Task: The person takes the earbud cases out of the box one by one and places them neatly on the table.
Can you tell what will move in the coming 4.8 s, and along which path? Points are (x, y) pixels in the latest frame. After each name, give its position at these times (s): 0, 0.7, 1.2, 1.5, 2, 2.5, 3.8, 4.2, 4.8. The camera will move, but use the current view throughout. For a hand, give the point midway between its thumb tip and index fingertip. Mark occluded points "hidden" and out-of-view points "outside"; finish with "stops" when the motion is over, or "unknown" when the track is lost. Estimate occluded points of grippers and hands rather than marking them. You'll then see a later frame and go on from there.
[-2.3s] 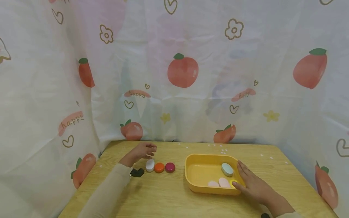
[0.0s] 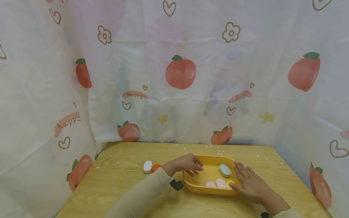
round pink earbud case: (210, 185) (210, 185) (210, 185) (210, 185) (211, 185) (212, 183) (201, 174) (195, 172) (187, 169)
left hand: (209, 168) (213, 175) (215, 180) (217, 181) (219, 182) (219, 183) (208, 171) (203, 169) (195, 166)

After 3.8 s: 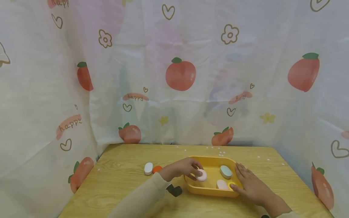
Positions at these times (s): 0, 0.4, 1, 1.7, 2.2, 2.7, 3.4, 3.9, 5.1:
round pink earbud case: (201, 175) (196, 173) (188, 170) (174, 168) (162, 167) (154, 167) (144, 166) (139, 167) (139, 169)
left hand: (208, 172) (203, 170) (195, 167) (182, 166) (170, 164) (162, 163) (151, 163) (147, 164) (147, 166)

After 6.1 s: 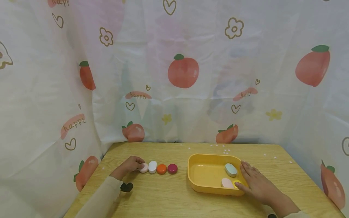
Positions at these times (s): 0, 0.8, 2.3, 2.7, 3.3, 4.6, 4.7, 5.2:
left hand: (151, 164) (150, 161) (182, 148) (196, 150) (210, 155) (223, 158) (224, 159) (228, 164)

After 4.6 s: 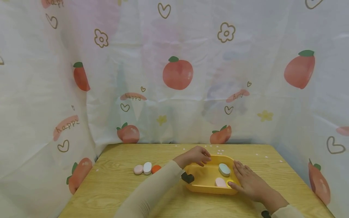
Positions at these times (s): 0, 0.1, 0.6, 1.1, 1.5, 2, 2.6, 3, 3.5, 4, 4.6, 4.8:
left hand: (217, 158) (218, 159) (222, 163) (222, 168) (226, 167) (229, 168) (233, 168) (234, 168) (236, 171) (234, 169) (230, 165) (227, 164)

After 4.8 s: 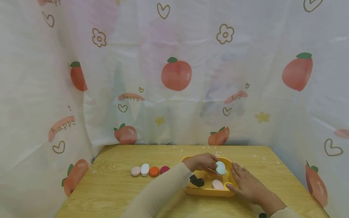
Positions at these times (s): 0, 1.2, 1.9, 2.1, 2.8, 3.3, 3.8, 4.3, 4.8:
light blue earbud case: (220, 168) (204, 158) (185, 156) (180, 159) (169, 174) (166, 179) (165, 184) stops
left hand: (225, 165) (209, 155) (191, 154) (185, 156) (175, 169) (172, 175) (171, 179) stops

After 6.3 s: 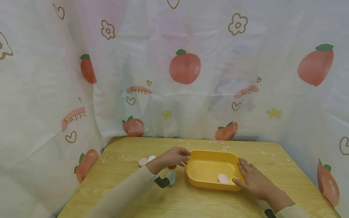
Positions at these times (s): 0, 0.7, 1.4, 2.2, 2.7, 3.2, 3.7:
left hand: (196, 156) (213, 163) (219, 165) (225, 173) (227, 177) (229, 178) (231, 178)

